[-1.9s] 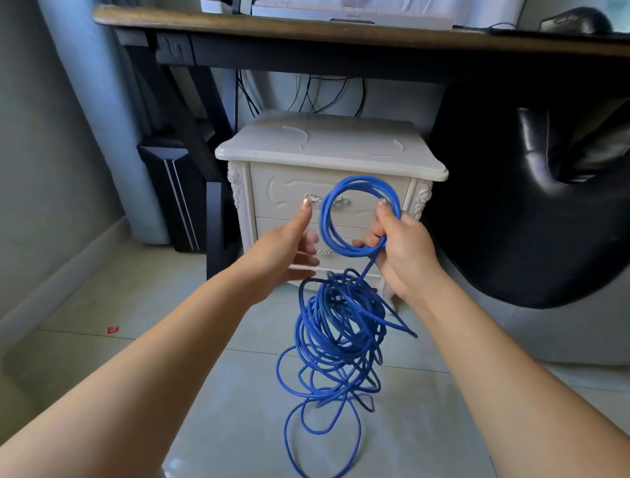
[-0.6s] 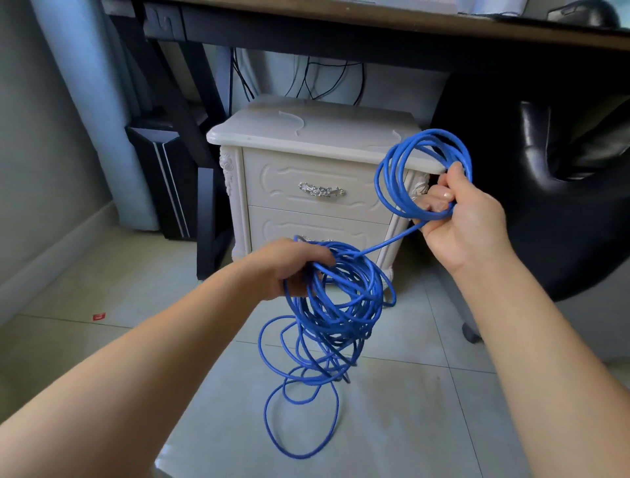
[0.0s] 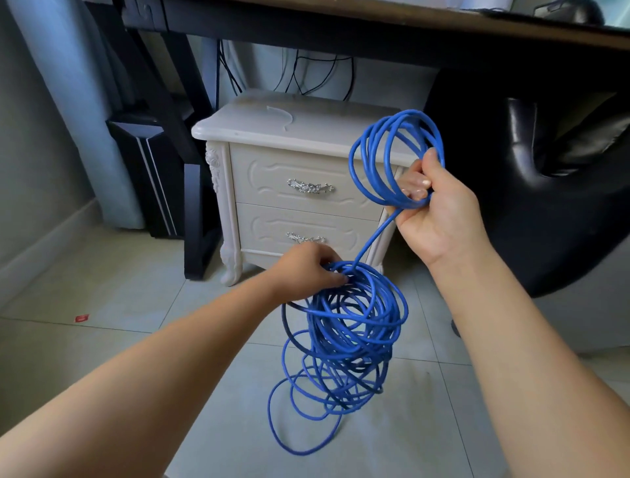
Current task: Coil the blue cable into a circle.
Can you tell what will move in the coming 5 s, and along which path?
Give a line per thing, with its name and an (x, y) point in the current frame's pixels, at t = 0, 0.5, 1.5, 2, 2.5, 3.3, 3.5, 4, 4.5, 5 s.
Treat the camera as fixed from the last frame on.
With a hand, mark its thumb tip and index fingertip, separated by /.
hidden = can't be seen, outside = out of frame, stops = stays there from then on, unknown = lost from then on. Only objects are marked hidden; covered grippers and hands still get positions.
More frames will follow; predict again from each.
blue cable: (359, 296) (337, 283) (329, 285) (313, 286) (302, 305) (295, 303) (308, 316) (303, 315) (311, 330) (301, 327)
left hand: (346, 276)/(340, 273) (327, 248)/(313, 261) (318, 244)/(324, 248) (318, 221)/(329, 205) (337, 234)/(335, 251) (280, 182)/(287, 196) (276, 195)/(283, 209) (299, 203)/(310, 216) (331, 223)/(312, 249) (283, 212)/(293, 216)
right hand: (427, 153)/(422, 162) (459, 174)/(445, 177) (459, 153)/(449, 167) (362, 211)/(367, 224) (331, 237)/(347, 250) (360, 264)/(352, 257) (350, 237)/(344, 239) (325, 227)/(330, 239) (310, 249)/(312, 250) (313, 238)/(320, 237)

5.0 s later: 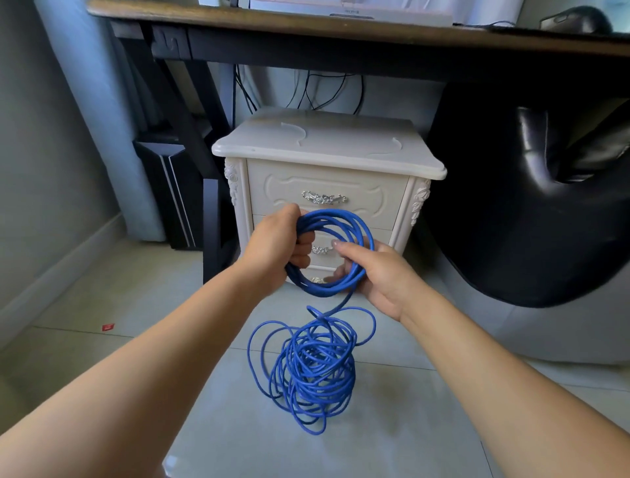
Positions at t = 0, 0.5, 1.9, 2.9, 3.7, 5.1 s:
blue cable: (320, 333) (341, 339) (346, 325) (328, 314) (361, 316) (352, 306)
left hand: (301, 224)/(310, 227) (361, 240)/(345, 253) (356, 228)/(337, 250) (326, 178)/(335, 216) (366, 288)/(350, 304) (322, 267)/(314, 272)
right hand: (330, 248)/(336, 247) (345, 246)/(340, 251) (341, 236)/(353, 244) (367, 177)/(375, 201) (402, 166)/(410, 193) (491, 173)/(494, 196)

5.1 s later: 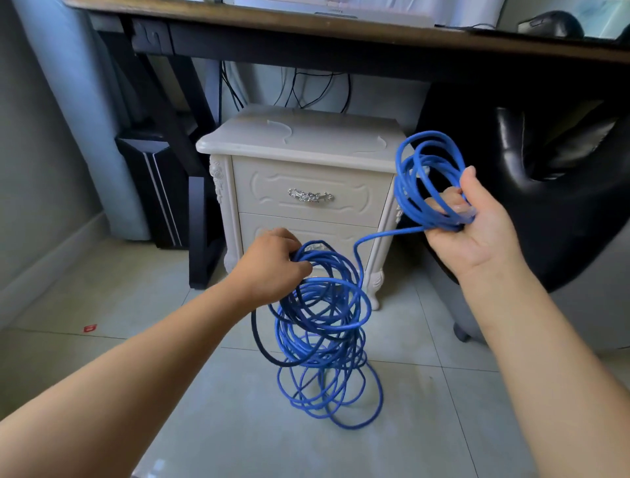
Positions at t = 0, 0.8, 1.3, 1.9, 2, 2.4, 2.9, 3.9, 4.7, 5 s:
blue cable: (335, 301) (323, 303) (317, 296) (305, 298) (308, 299) (312, 309) (316, 317) (319, 325) (303, 340) (294, 332)
left hand: (305, 263)/(298, 268) (298, 276)/(308, 269) (288, 273)/(297, 239) (281, 269)/(259, 264) (287, 271)/(265, 271) (298, 272)/(288, 291) (292, 275)/(291, 268) (318, 283)/(328, 281) (318, 296)/(297, 277) (321, 282)/(293, 262)
right hand: (467, 170)/(469, 192) (472, 161)/(478, 187) (460, 161)/(467, 192) (451, 159)/(457, 185) (423, 175)/(432, 195) (344, 219)/(359, 234) (329, 248)/(352, 257) (331, 274)/(340, 276) (320, 293)/(319, 289) (323, 276)/(312, 274)

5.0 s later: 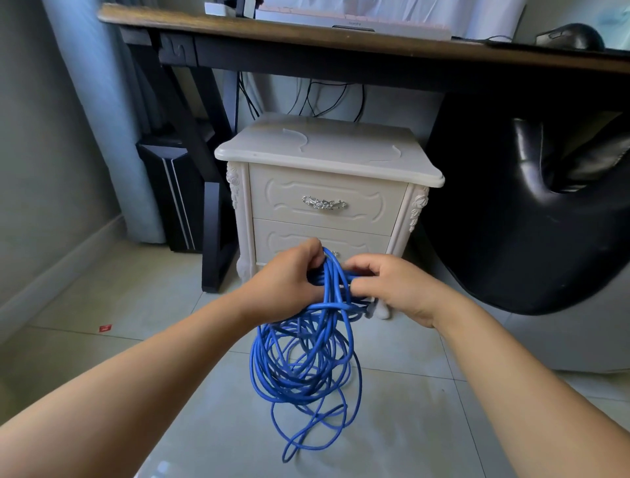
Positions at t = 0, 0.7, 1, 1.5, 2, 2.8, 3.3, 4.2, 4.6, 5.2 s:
blue cable: (310, 340) (313, 339) (311, 333) (277, 327) (307, 346) (327, 354) (333, 348) (329, 347) stops
left hand: (338, 290)/(311, 270) (312, 236)/(316, 226) (288, 223)/(301, 221) (288, 229)/(301, 225) (330, 243)/(328, 241) (357, 238)/(338, 255) (347, 232)/(355, 237) (301, 210)/(321, 223) (328, 231)/(344, 225) (324, 192)/(306, 221)
right hand: (340, 285)/(329, 283) (371, 292)/(357, 276) (359, 298)/(356, 282) (324, 265)/(337, 222) (313, 272)/(326, 273) (326, 268)/(325, 263) (363, 227)/(351, 244) (360, 212)/(343, 234) (352, 249)/(362, 250) (327, 263)/(325, 264)

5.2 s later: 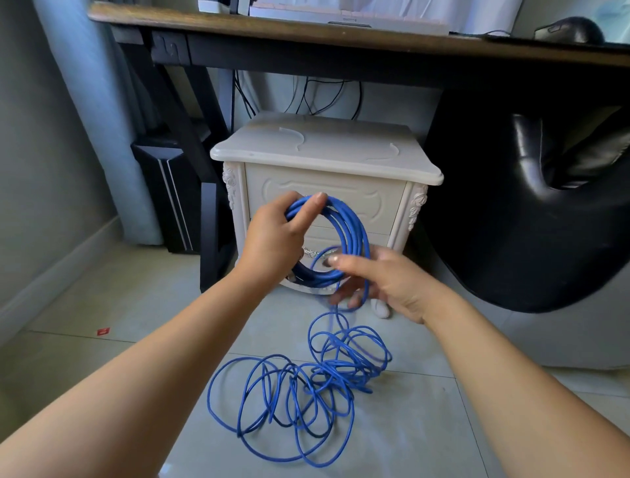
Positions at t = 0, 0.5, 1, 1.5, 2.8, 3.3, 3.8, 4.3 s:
left hand: (321, 192)/(303, 222) (309, 200)/(319, 234) (361, 249)/(345, 256) (301, 199)/(302, 229) (306, 189)/(312, 215) (334, 222)/(340, 237) (347, 224)/(337, 239) (318, 201)/(328, 236)
right hand: (325, 265)/(323, 265) (347, 226)/(349, 239) (348, 255)/(355, 253) (344, 226)/(332, 230) (332, 261)/(331, 253) (369, 250)/(366, 237) (345, 252)/(348, 233) (354, 237)/(359, 243)

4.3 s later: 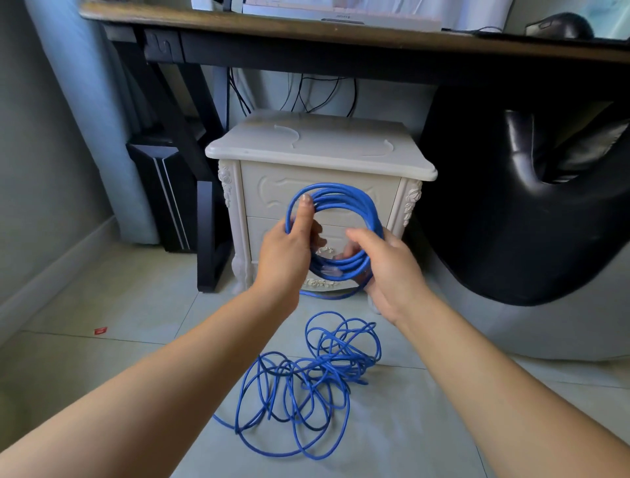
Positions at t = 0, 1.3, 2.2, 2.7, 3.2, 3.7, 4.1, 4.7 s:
blue cable: (323, 345) (320, 343) (320, 352) (323, 347) (330, 354) (334, 354) (344, 353) (335, 379)
left hand: (311, 197)/(322, 231) (282, 197)/(293, 219) (352, 248)/(328, 242) (308, 195)/(305, 216) (354, 236)/(347, 229) (335, 204)/(322, 230) (313, 181)/(323, 223) (364, 245)/(351, 227)
right hand: (347, 232)/(352, 238) (329, 243)/(333, 250) (335, 242)/(351, 250) (321, 253)/(327, 250) (366, 235)/(372, 240) (332, 233)/(341, 215) (343, 223)/(356, 232) (356, 246)/(363, 253)

